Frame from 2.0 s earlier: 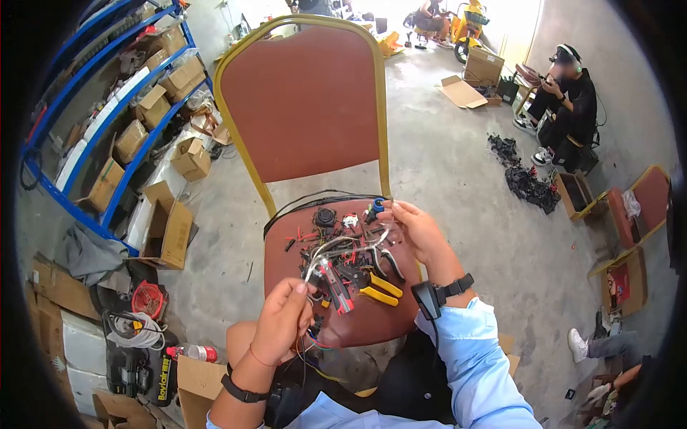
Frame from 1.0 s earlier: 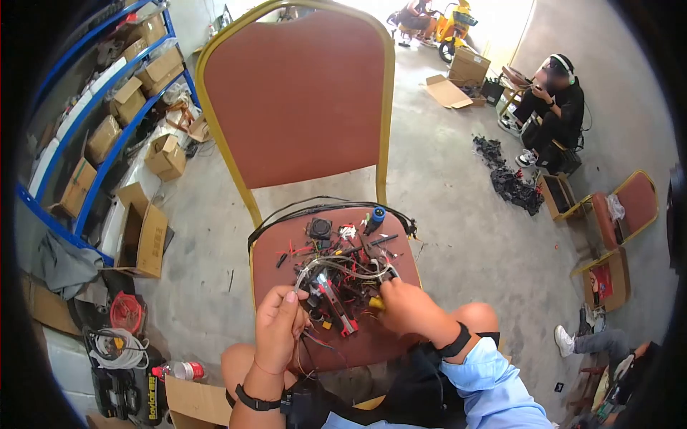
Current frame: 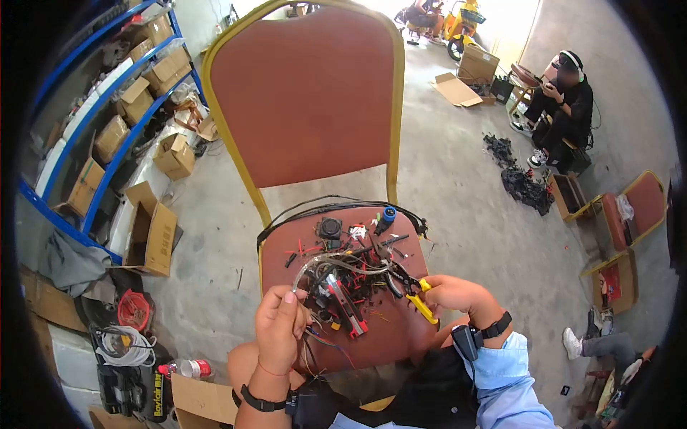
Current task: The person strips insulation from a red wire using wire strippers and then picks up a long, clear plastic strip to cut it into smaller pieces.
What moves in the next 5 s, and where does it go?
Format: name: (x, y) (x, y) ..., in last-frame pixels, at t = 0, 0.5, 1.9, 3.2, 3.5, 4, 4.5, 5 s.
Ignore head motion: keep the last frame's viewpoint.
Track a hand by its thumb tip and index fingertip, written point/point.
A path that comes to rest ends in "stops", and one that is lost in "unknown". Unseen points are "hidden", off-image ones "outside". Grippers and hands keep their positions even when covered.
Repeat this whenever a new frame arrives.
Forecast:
wire bundle with bare silver strands: (295, 287) (294, 288) (294, 287) (316, 410) outside outside (296, 404) (334, 321)
yellow-handled wire strippers: (415, 293) (411, 278) (412, 271) (417, 277) (396, 298) (409, 301) (414, 304) (416, 292)
left hand: (288, 290)/(303, 297) (287, 291)/(302, 297) (288, 291)/(302, 298) (309, 420)/(320, 420) outside outside (265, 423)/(310, 420) (312, 340)/(347, 337)
right hand: (426, 300)/(411, 300) (416, 283)/(405, 285) (412, 278)/(402, 280) (388, 275)/(408, 281) (366, 293)/(386, 297) (378, 280)/(385, 301) (383, 298)/(372, 291) (396, 292)/(395, 249)

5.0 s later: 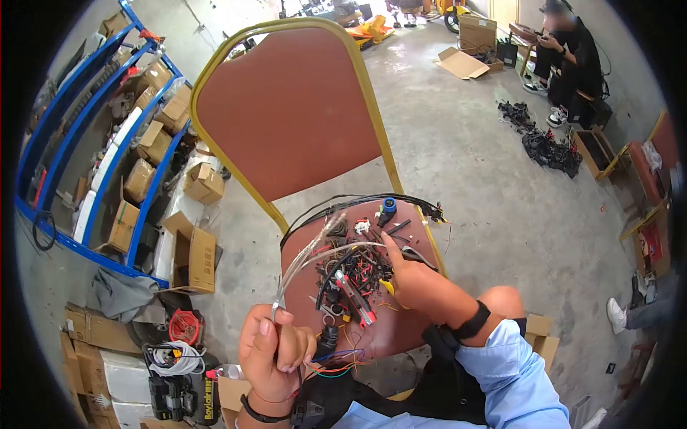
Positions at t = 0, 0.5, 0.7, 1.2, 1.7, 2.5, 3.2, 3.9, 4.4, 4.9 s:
wire bundle with bare silver strands: (276, 307) (271, 310) (263, 311) (309, 284) (310, 284) (320, 290) (342, 300) stops
yellow-handled wire strippers: (390, 281) (400, 254) (418, 236) (386, 280) (377, 296) (368, 301) (369, 308) (363, 306) stops
left hand: (258, 321)/(288, 320) (260, 314)/(282, 310) (257, 321)/(276, 309) (307, 290)/(317, 279) (309, 289)/(319, 280) (317, 296)/(316, 292) (342, 307)/(339, 305) (335, 300)/(329, 297) (335, 301)/(340, 297) (338, 302)/(340, 303)
right hand: (393, 281)/(389, 240) (403, 262)/(395, 249) (414, 266)/(382, 230) (379, 303)/(358, 288) (384, 315)/(364, 299) (372, 320)/(357, 308) (372, 322)/(356, 305) (358, 315)/(359, 307) (356, 312)/(355, 309) (364, 317)/(351, 303)

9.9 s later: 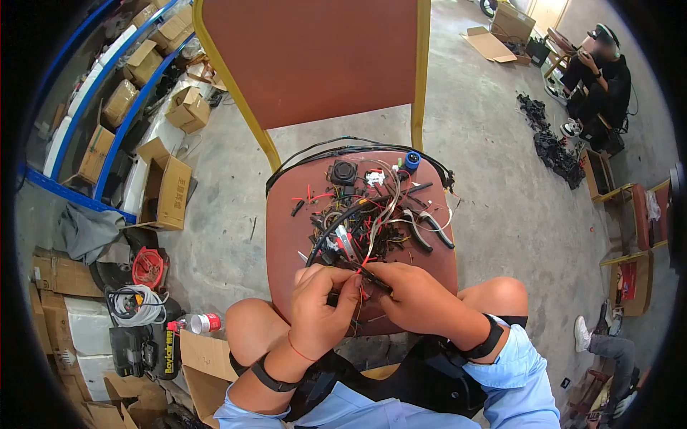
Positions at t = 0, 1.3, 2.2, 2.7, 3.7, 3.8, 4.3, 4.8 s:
wire bundle with bare silver strands: (360, 269) (355, 274) (286, 412) outside (161, 411) (190, 368) (326, 239) (343, 240)
yellow-handled wire strippers: (380, 282) (379, 275) (372, 270) (365, 279) (388, 271) (391, 269) (385, 264) (378, 264)
left hand: (357, 280)/(352, 279) (348, 288)/(350, 290) (281, 419)/(286, 417) outside (151, 424)/(176, 424) (179, 379)/(208, 374) (311, 246)/(331, 240) (338, 246)/(347, 246)
right hand: (380, 293)/(364, 269) (379, 284)/(367, 265) (367, 275)/(367, 271) (359, 290)/(367, 287) (381, 274)/(368, 263) (383, 274)/(371, 266) (387, 282)/(374, 263) (384, 279)/(359, 252)

